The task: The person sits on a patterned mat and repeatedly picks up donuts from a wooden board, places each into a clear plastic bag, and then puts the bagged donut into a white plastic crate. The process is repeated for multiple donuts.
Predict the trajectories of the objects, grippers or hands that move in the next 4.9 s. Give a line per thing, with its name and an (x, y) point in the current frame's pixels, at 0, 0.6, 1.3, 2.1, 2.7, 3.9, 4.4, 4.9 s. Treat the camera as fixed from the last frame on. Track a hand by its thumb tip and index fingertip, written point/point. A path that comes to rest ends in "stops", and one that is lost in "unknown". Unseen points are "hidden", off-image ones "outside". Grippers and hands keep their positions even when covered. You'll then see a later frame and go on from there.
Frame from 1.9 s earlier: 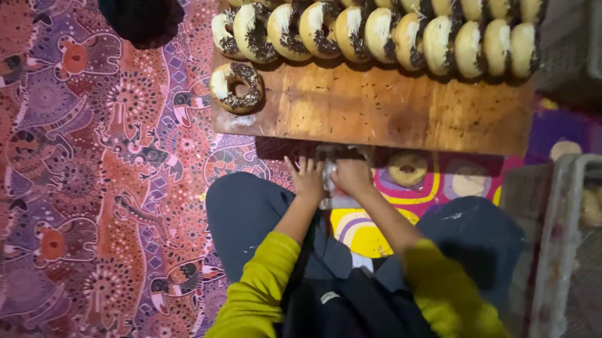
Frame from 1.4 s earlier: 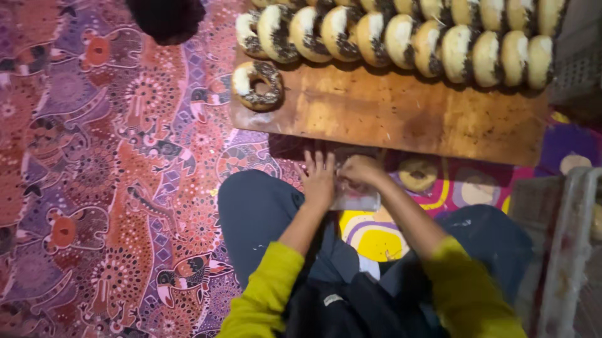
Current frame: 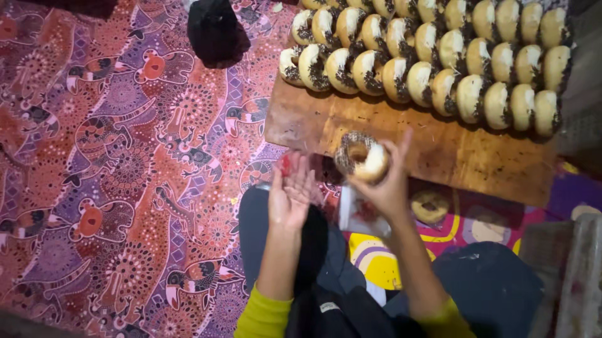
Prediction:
chocolate sprinkle donut: (362, 159) (392, 193) (430, 281) (402, 294) (284, 221) (440, 205) stops
clear plastic bag with red logo: (292, 174) (387, 190) (428, 277) (399, 300) (283, 223) (440, 207) stops
clear plastic bag with red logo: hidden hidden hidden hidden hidden (368, 206) (379, 199) (333, 189)
left hand: (272, 169)/(287, 156) (388, 197)/(398, 188) (430, 263)/(439, 255) (398, 262)/(435, 256) (258, 244)/(261, 242) (354, 213)/(352, 178) (371, 199)/(344, 171) (322, 183)/(335, 180)
right hand: (348, 178)/(414, 129) (412, 239)/(476, 204) (458, 291)/(460, 272) (419, 318)/(408, 265) (309, 230)/(309, 228) (359, 188)/(358, 178) (369, 206)/(369, 204) (546, 116)/(593, 114)

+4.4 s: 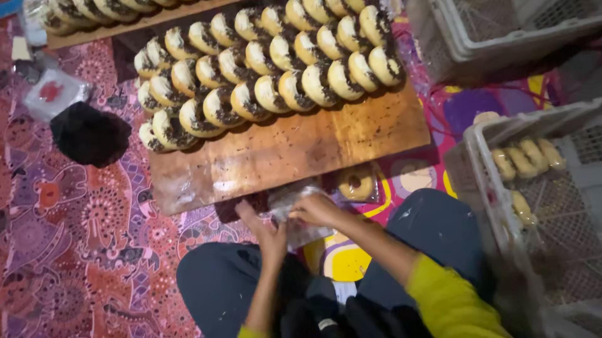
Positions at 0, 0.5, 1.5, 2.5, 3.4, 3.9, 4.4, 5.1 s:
chocolate sprinkle donut: (357, 183) (357, 183) (357, 183) (357, 183) (357, 183) (357, 183) (357, 183) (374, 195)
chocolate sprinkle donut: (386, 66) (385, 66) (381, 211) (355, 266) outside (221, 270) (249, 260) (373, 203)
clear plastic bag with red logo: (357, 185) (357, 185) (357, 185) (357, 185) (357, 185) (357, 185) (357, 185) (374, 195)
clear plastic bag with red logo: (293, 208) (249, 222) (301, 199) (354, 257) outside (224, 267) (251, 261) (372, 203)
left hand: (283, 214)/(245, 203) (235, 222)/(248, 212) (285, 196)/(302, 183) (326, 246)/(333, 235) (324, 337)/(335, 329) (200, 299)/(202, 297) (233, 285)/(233, 277) (353, 212)/(350, 198)
right hand: (289, 218)/(292, 215) (384, 72)/(420, 52) (373, 235)/(446, 179) (369, 239)/(363, 229) outside/(315, 311) (244, 252)/(241, 253) (269, 247)/(266, 236) (391, 208)/(391, 181)

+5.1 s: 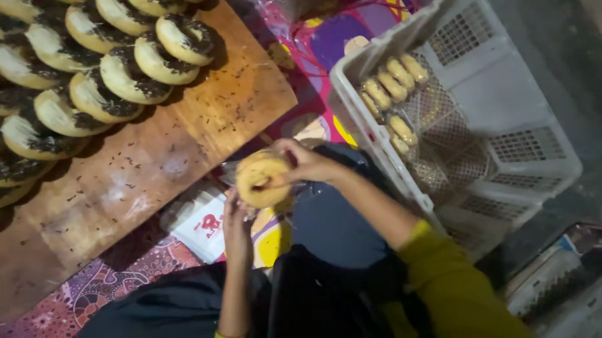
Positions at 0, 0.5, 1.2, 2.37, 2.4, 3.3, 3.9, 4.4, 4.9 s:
donut in clear bag: (256, 170) (480, 107) (435, 97) hidden hidden (430, 107) stops
chocolate sprinkle donut: (260, 176) (469, 115) (422, 112) stops
chocolate sprinkle donut: (264, 182) (459, 122) (412, 121) stops
chocolate sprinkle donut: (184, 39) (184, 39) (184, 39) (184, 39) (184, 39) (184, 39) (184, 39) (189, 43) (231, 104)
clear plastic bag with red logo: (260, 176) (468, 115) (422, 112) stops
clear plastic bag with red logo: (264, 182) (459, 122) (412, 121) stops
clear plastic bag with red logo: hidden hidden hidden (208, 228) (209, 228) (211, 230) (192, 244) (154, 246) (141, 267)
left hand: (242, 205)/(238, 188) (295, 222)/(292, 203) (204, 274)/(202, 259) (212, 246)/(177, 223) (212, 247)/(177, 223) (194, 246)/(190, 237) (189, 244)/(173, 236) (141, 257)/(150, 242) (129, 277)/(141, 262)
right hand: (281, 181)/(275, 150) (462, 124)/(513, 80) (435, 74)/(435, 65) (179, 227)/(173, 213) (180, 226)/(173, 212) (223, 207)/(224, 204) (227, 209)/(211, 201) (186, 56)/(223, 13) (254, 137)/(271, 78)

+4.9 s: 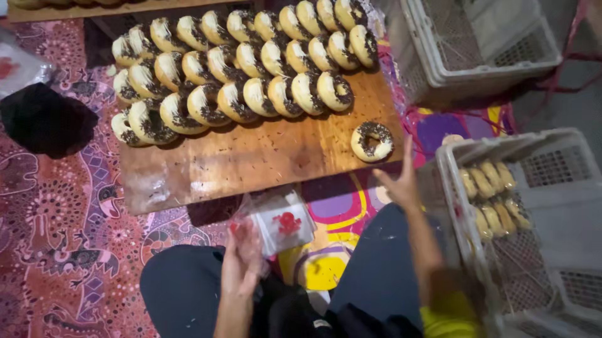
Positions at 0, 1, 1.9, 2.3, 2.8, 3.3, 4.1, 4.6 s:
chocolate sprinkle donut: (372, 142) (322, 221) (364, 312) outside (259, 320) (191, 290) (342, 199) (342, 199)
clear plastic bag with red logo: (241, 228) (326, 225) (361, 320) outside (257, 329) (189, 294) (342, 200) (342, 200)
left hand: (230, 230)/(243, 224) (317, 228)/(323, 218) (352, 304)/(351, 295) outside/(326, 331) (213, 309)/(225, 303) (180, 322)/(179, 319) (288, 244)/(268, 213) (286, 243)/(268, 212)
right hand: (374, 173)/(414, 138) (336, 262)/(393, 213) (360, 304)/(358, 289) (387, 285)/(382, 230) (269, 278)/(256, 279) (218, 270)/(221, 273) (283, 221)/(284, 216) (275, 221)/(275, 211)

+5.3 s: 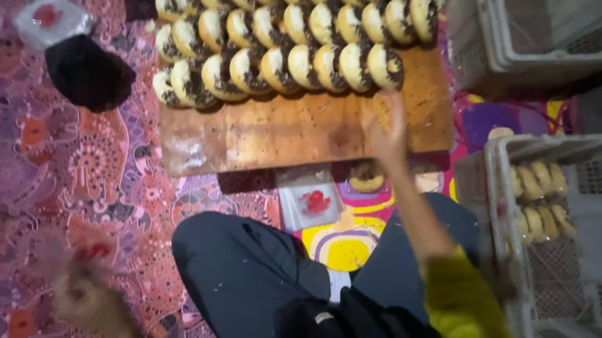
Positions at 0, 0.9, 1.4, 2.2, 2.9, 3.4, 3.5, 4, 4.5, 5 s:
chocolate sprinkle donut: (385, 68) (415, 144) (370, 216) (375, 265) (390, 307) (347, 320) (355, 322) (221, 253) (271, 234) (374, 171)
clear plastic bag with red logo: (89, 255) (309, 182) (346, 198) (375, 264) (387, 303) (348, 320) (347, 325) (221, 256) (271, 235) (374, 173)
left hand: (94, 262)/(97, 248) (283, 177)/(301, 163) (339, 201)/(340, 184) (166, 264)/(88, 262) (381, 295)/(395, 282) (370, 315)/(379, 313) (348, 293)/(374, 284) (215, 272)/(214, 269) (258, 256)/(252, 244) (298, 201)/(282, 193)
right hand: (357, 122)/(380, 94) (395, 162)/(474, 131) (374, 246)/(441, 182) (396, 230)/(384, 227) (405, 287)/(394, 267) (382, 306)/(365, 258) (361, 321)/(344, 278) (266, 234)/(262, 230) (300, 227)/(298, 213) (328, 187)/(334, 175)

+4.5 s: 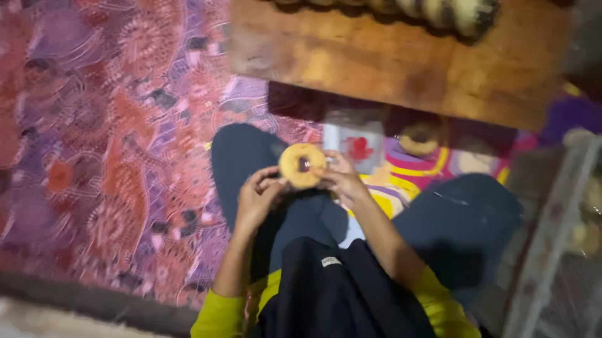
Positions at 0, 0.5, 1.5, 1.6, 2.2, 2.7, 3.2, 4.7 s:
chocolate sprinkle donut: (303, 165) (421, 134) stops
chocolate sprinkle donut: (475, 15) (475, 15) (475, 15) (475, 15) (475, 15) (474, 58) (485, 93) (440, 238)
clear plastic bag with red logo: (303, 167) (420, 136) stops
clear plastic bag with red logo: hidden (347, 144) (354, 142) (353, 143) (242, 115) (162, 156) (367, 100) (441, 238)
left hand: (281, 184)/(276, 172) (326, 146)/(311, 134) (342, 158)/(331, 123) (340, 155)/(332, 123) (240, 124)/(247, 116) (141, 134)/(152, 137) (341, 89)/(362, 85) (420, 201)/(427, 198)
right hand: (328, 169)/(329, 155) (365, 137)/(375, 127) (339, 136)/(341, 133) (338, 134)/(342, 130) (421, 85)/(457, 55) (455, 72)/(528, 10) (445, 111)/(545, 72) (450, 221)/(451, 201)

